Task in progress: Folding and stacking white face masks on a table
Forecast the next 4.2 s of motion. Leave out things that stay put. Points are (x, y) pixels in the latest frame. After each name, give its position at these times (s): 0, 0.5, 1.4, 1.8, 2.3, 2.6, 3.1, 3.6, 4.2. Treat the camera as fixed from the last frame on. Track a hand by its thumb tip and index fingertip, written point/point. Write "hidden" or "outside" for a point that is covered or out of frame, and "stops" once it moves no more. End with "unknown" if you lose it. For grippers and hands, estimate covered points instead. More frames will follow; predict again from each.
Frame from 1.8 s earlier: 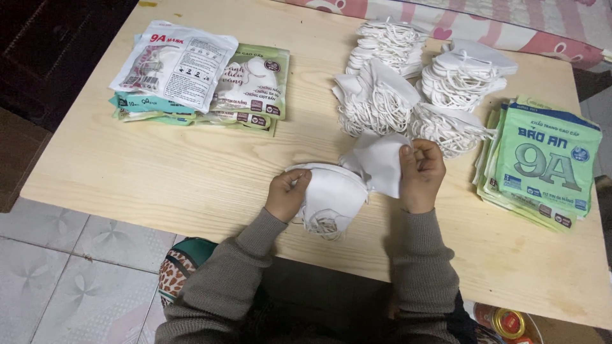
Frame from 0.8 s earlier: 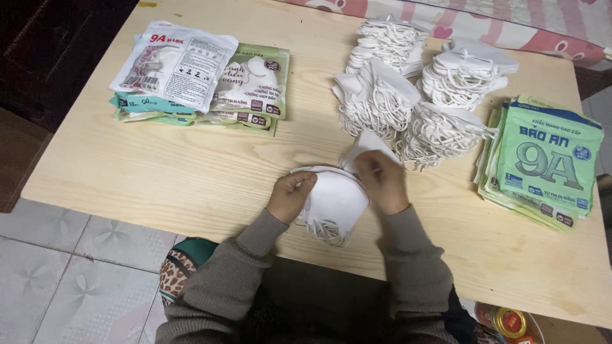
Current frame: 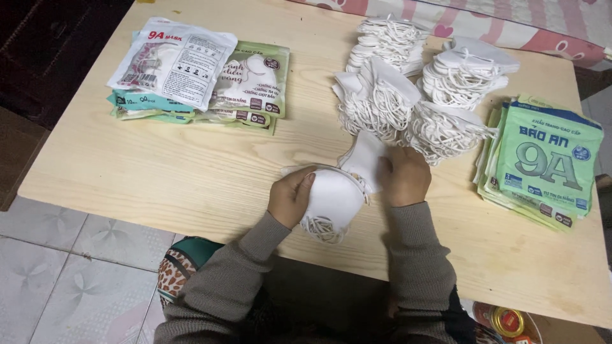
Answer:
white face mask: (366, 158) (364, 177) (334, 197) (336, 196) (336, 196) (334, 196) hidden hidden hidden
white face mask: hidden hidden (365, 154) (365, 154) (375, 156) (386, 160) (341, 191) (338, 195) (337, 195)
right hand: (383, 163)/(390, 157) (388, 151)/(387, 149) (371, 164)/(389, 140) (376, 165)/(388, 144) (403, 146)/(401, 142) (426, 145)/(425, 143) (353, 168)/(351, 164) (361, 162)/(357, 160) (374, 163)/(385, 147)

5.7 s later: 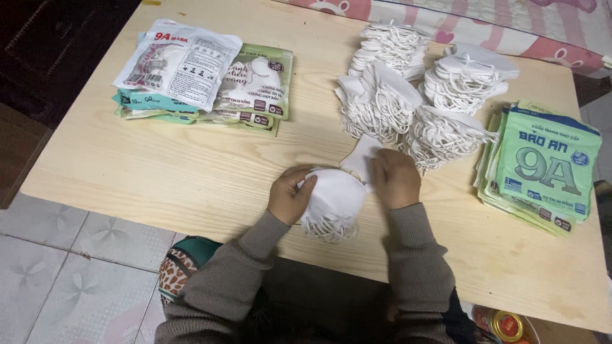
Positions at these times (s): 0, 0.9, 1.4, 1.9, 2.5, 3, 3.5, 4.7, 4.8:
stack of white face masks: (332, 203) (329, 201) (328, 202) (326, 198) (324, 204) (320, 207) (331, 187) (339, 182) (338, 181)
white face mask: (361, 158) (386, 149) (333, 193) (330, 187) hidden hidden hidden hidden hidden
left hand: (316, 175)/(319, 172) (309, 171)/(314, 166) (309, 174)/(317, 171) (297, 167)/(306, 165) (314, 178)/(319, 172) (313, 176)/(289, 151) (298, 159)/(268, 140) (326, 202)/(313, 147) (322, 204)/(312, 146)
right hand: (368, 159)/(373, 152) (411, 149)/(411, 145) (344, 180)/(346, 175) (372, 155)/(363, 154) (325, 188)/(326, 170) (319, 199)/(335, 159) (333, 186)/(342, 169) (335, 212)/(367, 154) (339, 210)/(370, 153)

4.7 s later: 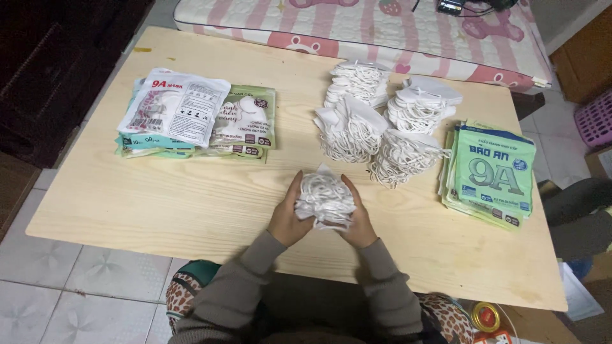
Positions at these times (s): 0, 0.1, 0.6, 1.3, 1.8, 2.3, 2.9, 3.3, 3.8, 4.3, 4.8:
stack of white face masks: (324, 199) (323, 198) (321, 199) (273, 173) (288, 178) (299, 178) (306, 182) (320, 193) (316, 190) (322, 205) (309, 209)
white face mask: hidden hidden hidden (322, 191) (340, 184) (327, 193) (322, 201) hidden hidden hidden hidden
left hand: (315, 217)/(300, 172) (311, 219)/(299, 171) (310, 216)/(298, 171) (276, 181)/(269, 171) (287, 188)/(265, 172) (311, 203)/(287, 172) (304, 198)/(288, 167) (310, 211)/(306, 175) (310, 210)/(300, 178) (290, 197)/(256, 163) (304, 198)/(298, 185)
right hand: (323, 225)/(346, 173) (326, 223)/(347, 172) (320, 221)/(344, 174) (328, 195)/(345, 172) (344, 193)/(348, 190) (312, 203)/(325, 195) (330, 200)/(337, 197) (315, 217)/(355, 172) (332, 207)/(366, 174) (332, 214)/(336, 198) (310, 211)/(326, 182)

